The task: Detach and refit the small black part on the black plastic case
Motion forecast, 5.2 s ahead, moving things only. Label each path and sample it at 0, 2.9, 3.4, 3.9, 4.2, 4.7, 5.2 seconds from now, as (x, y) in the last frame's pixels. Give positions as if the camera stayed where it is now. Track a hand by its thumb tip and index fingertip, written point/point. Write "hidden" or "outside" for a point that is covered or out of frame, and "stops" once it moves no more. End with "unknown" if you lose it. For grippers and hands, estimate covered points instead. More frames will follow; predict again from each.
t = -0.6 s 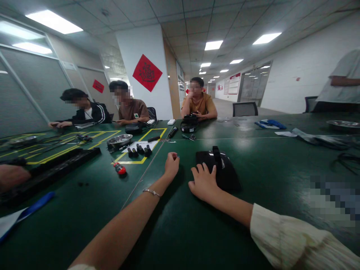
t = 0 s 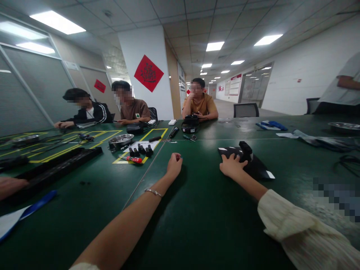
glossy black plastic case: (248, 164) (296, 163) stops
small black part: (246, 151) hidden hidden (315, 143) (243, 138) (182, 187) (182, 193)
left hand: (181, 159)/(180, 156) (174, 156)/(172, 154) (175, 156)/(174, 154) (175, 157)/(174, 154) (175, 161)/(175, 154) stops

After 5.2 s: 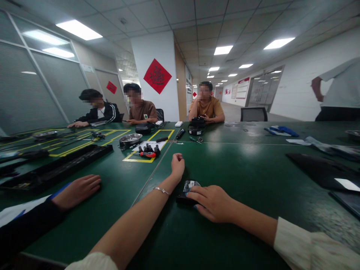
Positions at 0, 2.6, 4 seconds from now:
glossy black plastic case: (327, 172) (256, 151) (219, 185)
right hand: (198, 210)/(187, 197) (243, 152)/(253, 146) (218, 172)/(220, 163)

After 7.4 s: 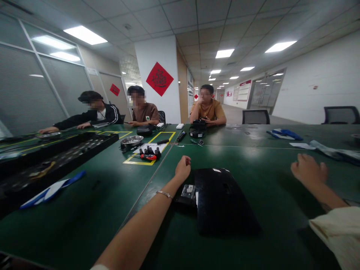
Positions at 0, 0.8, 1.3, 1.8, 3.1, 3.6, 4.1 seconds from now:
small black part: (186, 195) (186, 195) (186, 195) (186, 195) (187, 196) (184, 220) (181, 236)
right hand: (290, 160)/(286, 155) (229, 170)/(222, 165) (227, 171)/(222, 167) (230, 167)/(226, 167) (195, 220)/(185, 198) (189, 255)/(175, 225) outside/(166, 264)

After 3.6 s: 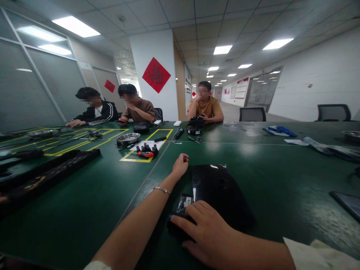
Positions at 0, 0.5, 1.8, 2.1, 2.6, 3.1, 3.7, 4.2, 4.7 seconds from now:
small black part: (181, 215) (178, 230) (221, 168) (223, 170) (223, 174) (220, 174) (220, 174) (219, 173) (215, 173)
left hand: (185, 164)/(188, 158) (185, 164)/(188, 159) (185, 164)/(186, 157) (185, 165)/(187, 158) (185, 165)/(188, 158) (185, 165)/(188, 159) (187, 165)/(190, 159) (206, 170)/(205, 163) (206, 173)/(205, 171)
right hand: (186, 248)/(172, 220) outside/(162, 257) (214, 157)/(214, 162) (217, 158)/(218, 164) (213, 165)/(216, 171) (226, 164)/(225, 160) (227, 166)/(224, 167) (214, 159)/(212, 159) (208, 168)/(209, 172)

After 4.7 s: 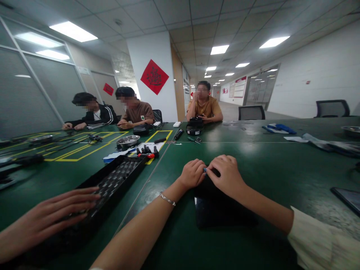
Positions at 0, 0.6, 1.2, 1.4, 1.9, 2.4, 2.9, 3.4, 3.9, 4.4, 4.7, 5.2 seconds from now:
glossy black plastic case: (220, 197) (220, 197) (220, 177) (221, 176) (221, 172) (220, 171) (220, 171) (220, 171) (220, 172) stops
small black part: (215, 173) (219, 169) (234, 168) (233, 169) (236, 172) stops
left hand: (207, 173)/(206, 171) (189, 155)/(191, 158) (198, 160)/(199, 162) (208, 165)/(208, 167) (214, 170)/(216, 174) (212, 166)/(214, 172) (213, 169)/(214, 172) (214, 170)/(214, 174) (213, 170)/(214, 175) (212, 167)/(211, 180) (211, 168)/(210, 180) (211, 169)/(212, 171)
right hand: (208, 168)/(210, 172) (217, 169)/(214, 166) (238, 159)/(233, 155) (238, 161)/(233, 156) (235, 167)/(229, 161) (235, 166)/(231, 161) (235, 166)/(231, 161) stops

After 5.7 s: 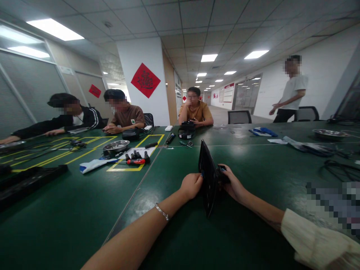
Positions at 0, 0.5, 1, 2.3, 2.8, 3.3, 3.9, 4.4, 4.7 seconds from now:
glossy black plastic case: (208, 177) (208, 178) (208, 178) (197, 176) (194, 185) (193, 188) (195, 183) stops
small black part: (223, 177) (223, 177) (223, 177) (215, 168) (209, 168) (204, 171) (199, 167) stops
right hand: (221, 170)/(219, 166) (221, 170)/(219, 166) (221, 170)/(219, 167) (209, 172)/(214, 155) (205, 175)/(205, 157) (201, 176)/(202, 158) (198, 175)/(200, 158) (202, 180)/(198, 167) (200, 180)/(203, 161)

